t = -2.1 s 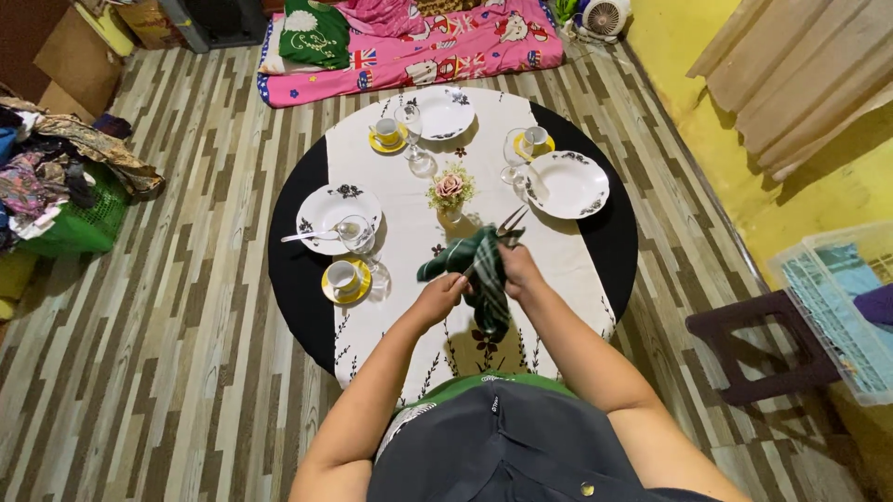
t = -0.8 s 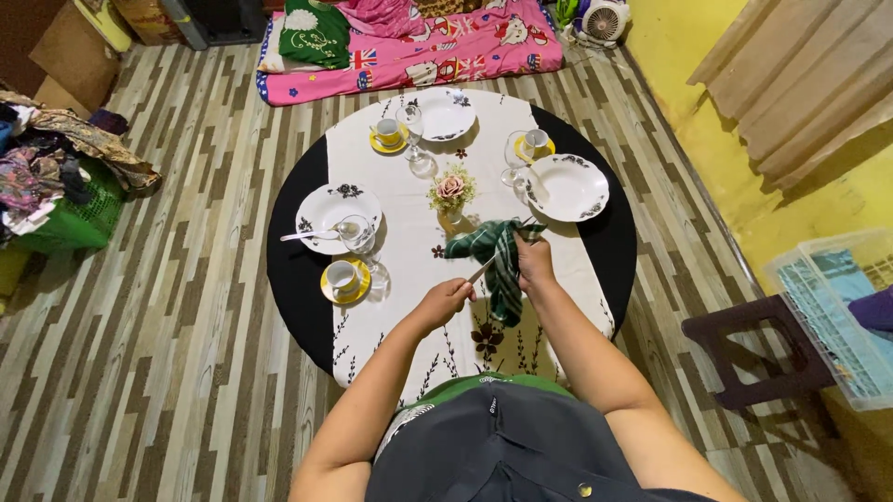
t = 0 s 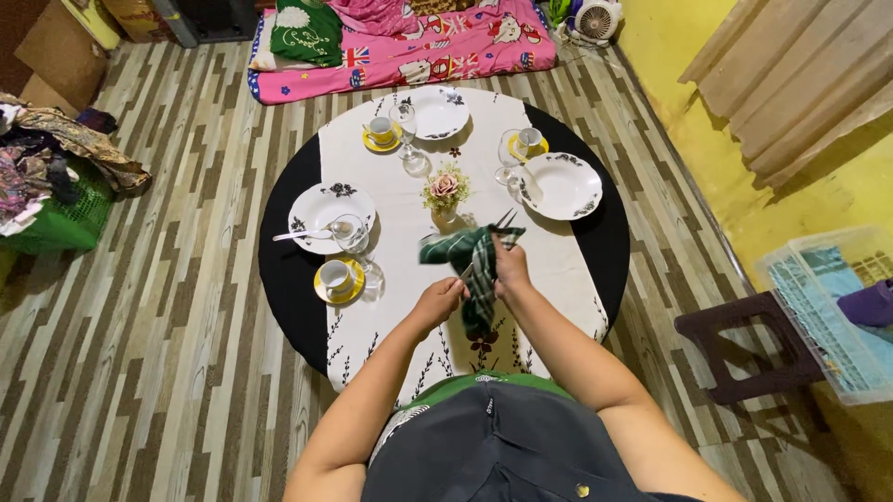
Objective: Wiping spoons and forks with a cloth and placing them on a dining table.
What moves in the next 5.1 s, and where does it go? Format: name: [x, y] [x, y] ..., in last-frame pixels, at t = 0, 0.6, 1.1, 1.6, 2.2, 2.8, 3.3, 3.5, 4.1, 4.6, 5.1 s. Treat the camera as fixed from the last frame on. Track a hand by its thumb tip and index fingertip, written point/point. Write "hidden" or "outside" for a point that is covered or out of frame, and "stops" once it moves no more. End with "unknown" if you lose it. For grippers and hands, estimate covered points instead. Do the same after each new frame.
metal fork: [483, 247] [476, 241] [496, 249] [483, 243] [438, 272] [432, 260] [442, 249] [454, 240] [496, 246] [496, 233] [467, 253]
green plaid cloth: [473, 264] [461, 274] [507, 241] [452, 282] [455, 320] [459, 304] [486, 290] [497, 271] [490, 257] [480, 260] [509, 262]
left hand: [460, 282]/[467, 297] [456, 270]/[462, 276] [465, 278]/[473, 294] [465, 278]/[471, 291] [424, 246]/[428, 244] [397, 237]/[402, 237] [402, 240]/[403, 237] [407, 244]/[405, 243] [472, 280]/[468, 276] [468, 275]/[464, 269] [433, 265]/[429, 264]
right hand: [488, 234]/[486, 243] [463, 247]/[462, 248] [521, 219]/[524, 214] [468, 251]/[468, 254] [451, 292]/[452, 295] [464, 281]/[467, 281] [489, 256]/[488, 253] [501, 236]/[507, 228] [502, 224]/[499, 227] [480, 240]/[483, 240] [503, 237]/[506, 240]

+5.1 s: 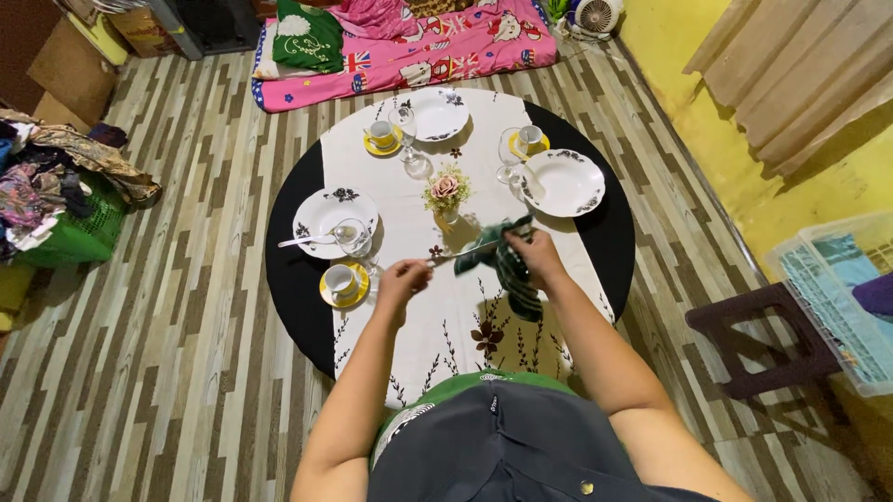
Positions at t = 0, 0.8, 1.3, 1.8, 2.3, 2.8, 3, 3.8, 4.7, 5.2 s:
metal fork: [463, 252] [440, 268] [439, 276] [445, 279] [420, 243] [450, 255] [477, 245] [496, 244] [494, 251] [489, 253]
green plaid cloth: [505, 261] [473, 305] [477, 314] [448, 304] [462, 309] [470, 282] [470, 269] [493, 258] [499, 260] [485, 264]
left hand: [430, 266]/[426, 265] [413, 248]/[411, 253] [409, 244]/[406, 249] [436, 254]/[432, 257] [428, 253]/[427, 252] [425, 257]/[432, 255] [453, 269]/[455, 270] [451, 270]/[461, 274] [456, 277]/[462, 288] [459, 276]/[464, 285]
right hand: [499, 236]/[503, 239] [463, 287]/[464, 288] [473, 309]/[472, 304] [458, 297]/[457, 293] [450, 287]/[452, 285] [472, 255]/[474, 256] [459, 263]/[462, 257] [507, 224]/[507, 225] [514, 215]/[515, 224] [503, 227]/[500, 242]

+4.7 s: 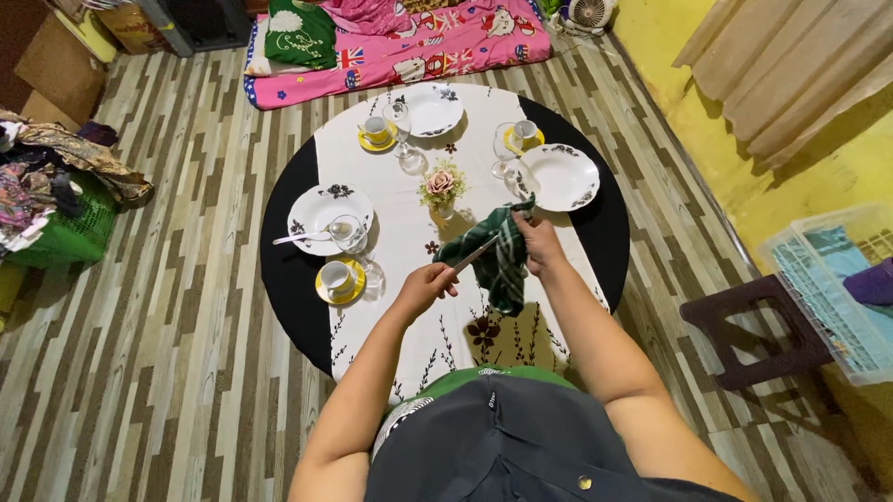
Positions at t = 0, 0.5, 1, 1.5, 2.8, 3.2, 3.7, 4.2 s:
metal fork: [490, 244] [485, 246] [484, 235] [492, 244] [493, 225] [449, 239] [418, 252] [410, 237]
green plaid cloth: [495, 252] [481, 257] [466, 267] [510, 236] [469, 258] [462, 291] [460, 303] [459, 304]
left hand: [453, 270]/[459, 281] [455, 270]/[460, 278] [456, 268]/[462, 275] [461, 271]/[466, 279] [472, 265]/[477, 273] [440, 245]/[440, 239] [384, 228]/[388, 226] [412, 231]/[421, 230]
right hand: [509, 207]/[510, 217] [498, 220]/[495, 234] [468, 237]/[468, 248] [522, 203]/[526, 208] [480, 223]/[485, 226] [456, 274]/[457, 271] stops

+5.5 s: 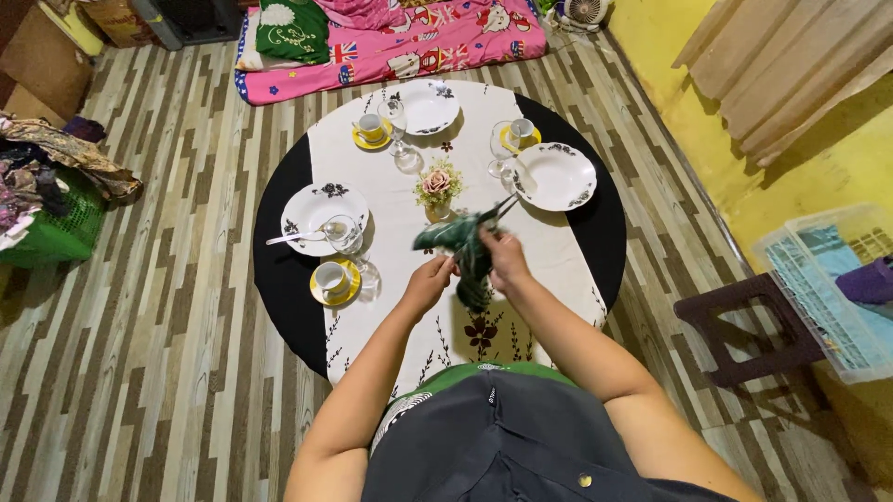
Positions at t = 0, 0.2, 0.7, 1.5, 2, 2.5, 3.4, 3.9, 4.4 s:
metal fork: [479, 233] [479, 235] [482, 236] [469, 250] [427, 283] [385, 297] [349, 323] [252, 315] [242, 273]
green plaid cloth: [463, 250] [455, 266] [498, 229] [451, 277] [447, 328] [446, 315] [472, 306] stops
left hand: [451, 260]/[459, 273] [456, 261]/[460, 268] [454, 265]/[460, 280] [446, 282]/[456, 297] [428, 278]/[433, 274] [378, 265]/[389, 265] [324, 344]/[323, 333] [196, 345]/[202, 335] [194, 300]/[199, 292]
right hand: [477, 225]/[476, 231] [478, 230]/[478, 236] [501, 216]/[509, 210] [458, 252]/[462, 249] [435, 312]/[431, 304] [467, 310]/[462, 299] [380, 293]/[382, 285] [306, 282]/[310, 277] [287, 245]/[292, 236]

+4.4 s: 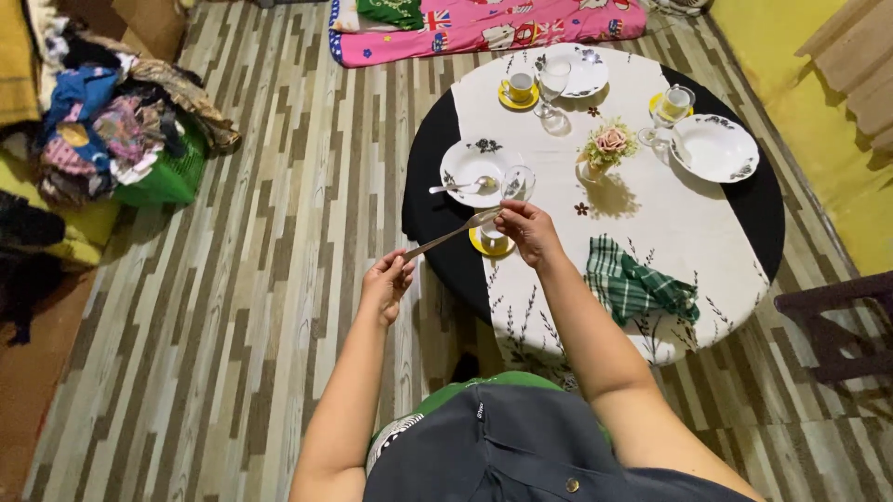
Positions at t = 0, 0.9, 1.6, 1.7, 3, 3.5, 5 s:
metal fork: [451, 234] [458, 153] [476, 172] [477, 170] [492, 148] [484, 175] [484, 175]
left hand: [402, 258]/[403, 251] [422, 165]/[424, 162] [445, 182]/[447, 182] [446, 182]/[448, 182] [462, 172]/[459, 161] [453, 206]/[462, 177] [548, 306]/[541, 271]
right hand: [501, 210]/[503, 201] [509, 141]/[504, 142] [519, 159]/[519, 168] [519, 155]/[518, 168] [513, 132]/[520, 133] [499, 194]/[502, 173] [648, 321]/[664, 295]

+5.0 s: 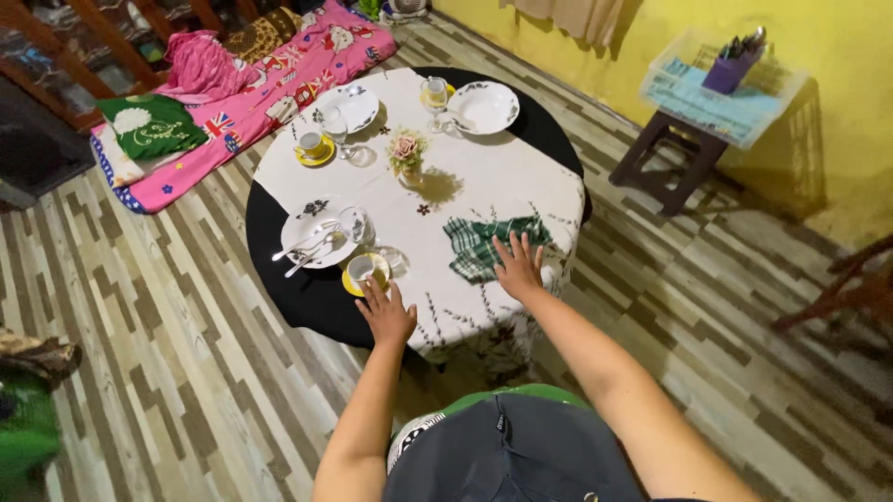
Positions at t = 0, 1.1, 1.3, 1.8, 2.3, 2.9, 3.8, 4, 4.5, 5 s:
left hand: [415, 307]/[391, 281] [453, 254]/[424, 241] [444, 224]/[406, 207] [431, 201]/[392, 180] [440, 208]/[408, 194] [460, 185]/[420, 162] [567, 145]/[552, 146] [592, 136]/[581, 132] [663, 130]/[660, 100] [719, 63]/[702, 53]
right hand: [496, 265]/[494, 238] [505, 200]/[501, 175] [499, 166]/[498, 136] [460, 149]/[450, 122] [467, 157]/[452, 145] [493, 140]/[483, 123] [651, 142]/[655, 133] [671, 136]/[673, 128] [748, 120]/[755, 102] [768, 92]/[776, 76]

